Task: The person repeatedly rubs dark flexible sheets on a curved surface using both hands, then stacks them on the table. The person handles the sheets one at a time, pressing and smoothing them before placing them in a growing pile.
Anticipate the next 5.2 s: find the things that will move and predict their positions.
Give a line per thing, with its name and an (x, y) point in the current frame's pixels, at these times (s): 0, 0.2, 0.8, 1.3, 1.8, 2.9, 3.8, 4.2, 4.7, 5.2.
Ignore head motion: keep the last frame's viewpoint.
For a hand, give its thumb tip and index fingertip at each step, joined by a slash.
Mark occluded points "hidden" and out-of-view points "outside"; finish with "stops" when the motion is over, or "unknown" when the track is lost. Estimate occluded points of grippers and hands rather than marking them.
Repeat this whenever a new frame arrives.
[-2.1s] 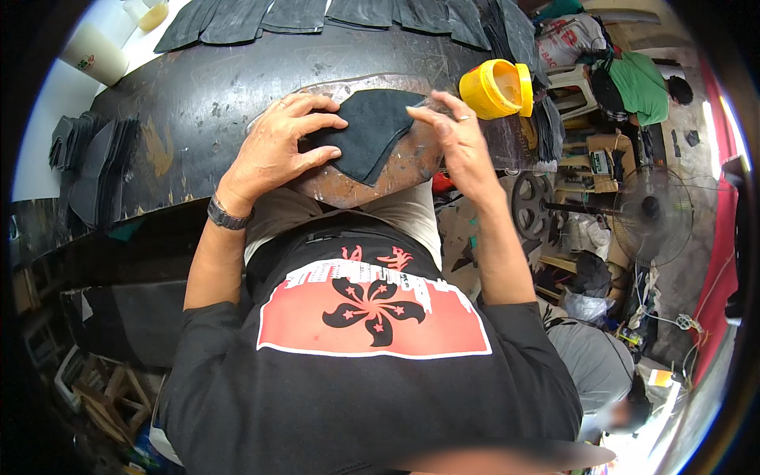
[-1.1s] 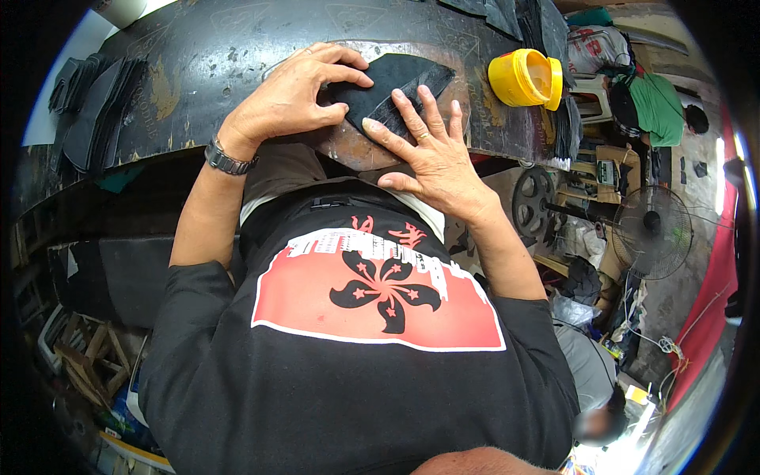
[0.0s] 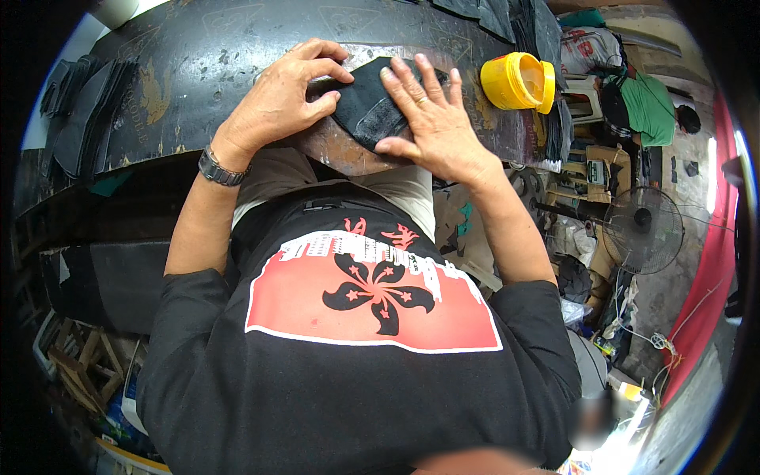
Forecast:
black leather sheet: (375, 104) (384, 96) (381, 100) (381, 100) (370, 100) (371, 94) (381, 95) (376, 99) (384, 101) (395, 104)
left hand: (330, 91)/(343, 76) (331, 88)/(342, 74) (334, 87)/(346, 63) (324, 97)/(353, 64) (326, 98)/(355, 32) (305, 67)/(323, 4) (337, 84)/(334, 77) (357, 70)/(336, 60) (381, 67)/(388, 49) (388, 75)/(402, 68)
right hand: (376, 149)/(386, 74) (353, 193)/(352, 108) (508, 95)/(530, 83) (507, 99)/(534, 89) (366, 103)/(379, 57) (334, 148)/(334, 75) (374, 200)/(362, 148) (401, 109)/(428, 66) (382, 152)/(378, 128) (487, 93)/(483, 48)

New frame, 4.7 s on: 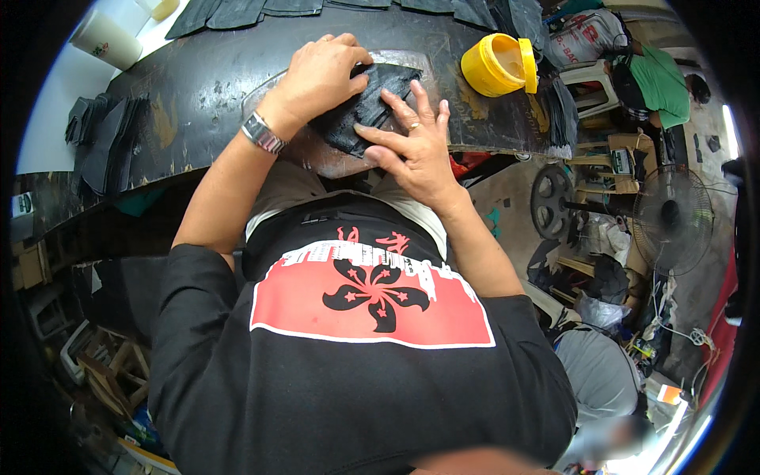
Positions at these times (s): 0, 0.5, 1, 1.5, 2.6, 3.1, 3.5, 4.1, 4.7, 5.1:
black leather sheet: (366, 107) (371, 108) (370, 107) (372, 108) (381, 94) (183, 53) (226, 6) outside stops
left hand: (360, 76)/(364, 59) (361, 81)/(372, 73) (360, 83)/(376, 68) (357, 95)/(381, 66) (341, 97)/(379, 69) (149, 50)/outside outside outside (367, 21)/(396, 7) (324, 145)/(333, 119)
right hand: (368, 155)/(363, 133) (451, 77)/(449, 37) (399, 86)/(434, 41) (413, 95)/(448, 41) (393, 91)/(416, 43) (394, 95)/(428, 52) (392, 102)/(426, 61) (391, 101)/(421, 60) (398, 99)/(409, 71) (472, 68)/(497, 62)

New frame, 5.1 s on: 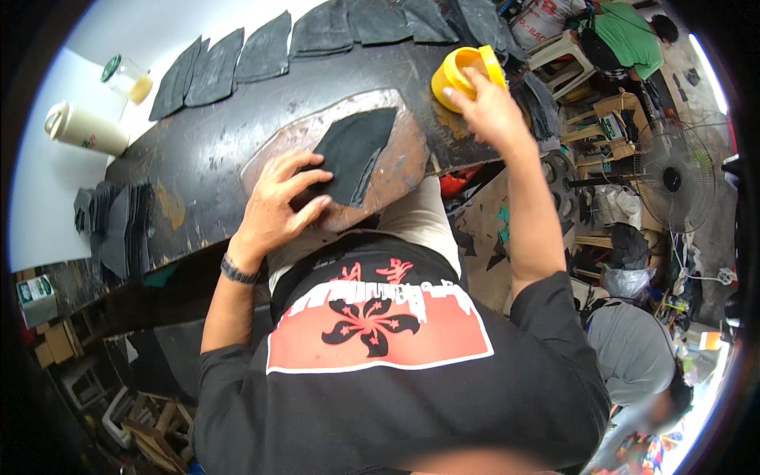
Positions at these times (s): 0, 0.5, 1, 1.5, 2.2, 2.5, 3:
left hand: (324, 200)/(326, 174) (323, 181)/(321, 161) (311, 173)/(312, 153) (311, 170)/(310, 152) (310, 167)/(310, 149) stops
right hand: (444, 89)/(466, 74) (461, 93)/(483, 88) (393, 144)/(397, 105) (398, 164)/(389, 117) (372, 224)/(362, 186) (461, 84)/(478, 78) (462, 101)/(484, 85)

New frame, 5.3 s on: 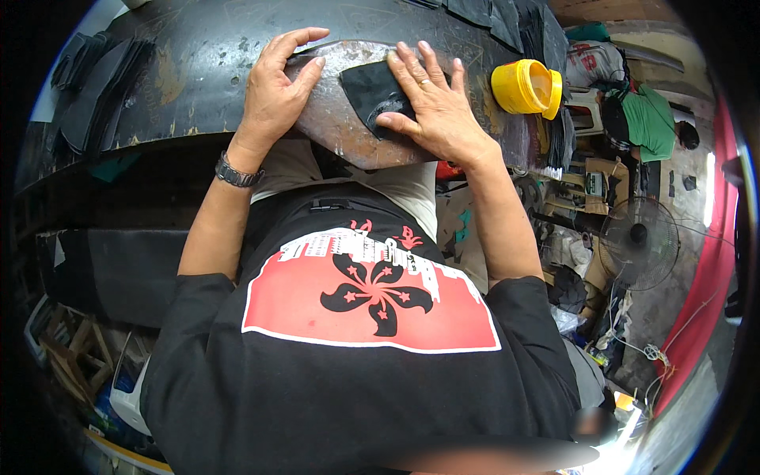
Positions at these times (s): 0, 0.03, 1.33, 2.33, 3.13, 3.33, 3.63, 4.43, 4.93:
left hand: (319, 61)/(324, 32) (320, 60)/(324, 33) (336, 68)/(330, 68) (335, 68)/(332, 64) unknown
right hand: (374, 124)/(389, 56) (373, 128)/(384, 58) (516, 79)/(530, 70) (365, 142)/(356, 93) (392, 134)/(412, 80) (362, 163)/(366, 100) (379, 135)/(392, 88) (500, 106)/(482, 83) (410, 112)/(423, 94)

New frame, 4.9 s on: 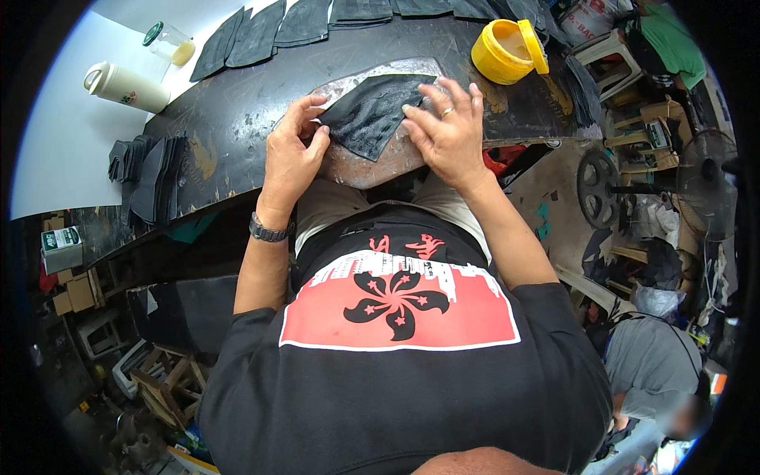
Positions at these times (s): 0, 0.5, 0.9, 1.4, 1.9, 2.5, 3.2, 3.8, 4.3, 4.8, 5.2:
black leather sheet: (372, 113) (362, 112) (251, 61) (310, 6) (309, 9) (309, 12) stops
left hand: (322, 128)/(323, 104) (320, 128)/(323, 102) (215, 63)/(216, 35) (286, 3)/outside (288, 31)/(288, 17) (283, 37)/(280, 12) (286, 46)/(292, 20) (299, 20)/(287, 1) (219, 158)/(215, 146) (179, 201)/(152, 186) (173, 200)/(156, 174)
right hand: (403, 128)/(409, 107) (393, 144)/(389, 115) (401, 79)/(414, 37) (393, 92)/(401, 54) (393, 94)/(398, 54) (384, 94)/(396, 50) (384, 92)/(396, 45) (390, 91)/(398, 46) (394, 96)/(394, 49) stops

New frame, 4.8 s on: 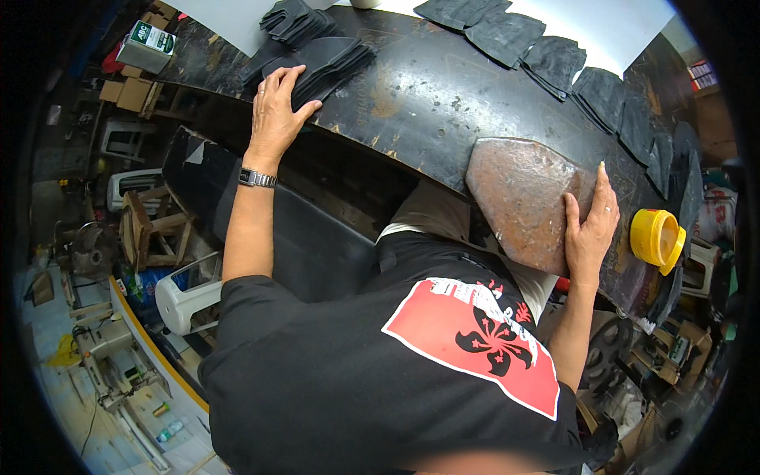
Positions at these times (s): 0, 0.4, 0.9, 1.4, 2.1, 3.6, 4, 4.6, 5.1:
stack of black leather sheets: (323, 67) (328, 62) (329, 57) (577, 186) (563, 182) (563, 203) (566, 181) (572, 197) (569, 193)
left hand: (316, 102)/(301, 66) (307, 94)/(312, 59) (307, 81)/(312, 47) (525, 175)/(558, 138) (525, 192)/(508, 101) (521, 203)/(519, 122) (509, 176)/(502, 113) (541, 206)/(547, 155) (549, 172)/(557, 133)
right hand: (570, 195)/(601, 166) (568, 194)/(599, 165) (567, 191)/(597, 164) (623, 223)/(639, 180) (597, 210)/(631, 179) (529, 203)/(546, 126) (545, 192)/(648, 146) (595, 189)/(647, 184) (591, 189)/(652, 182)

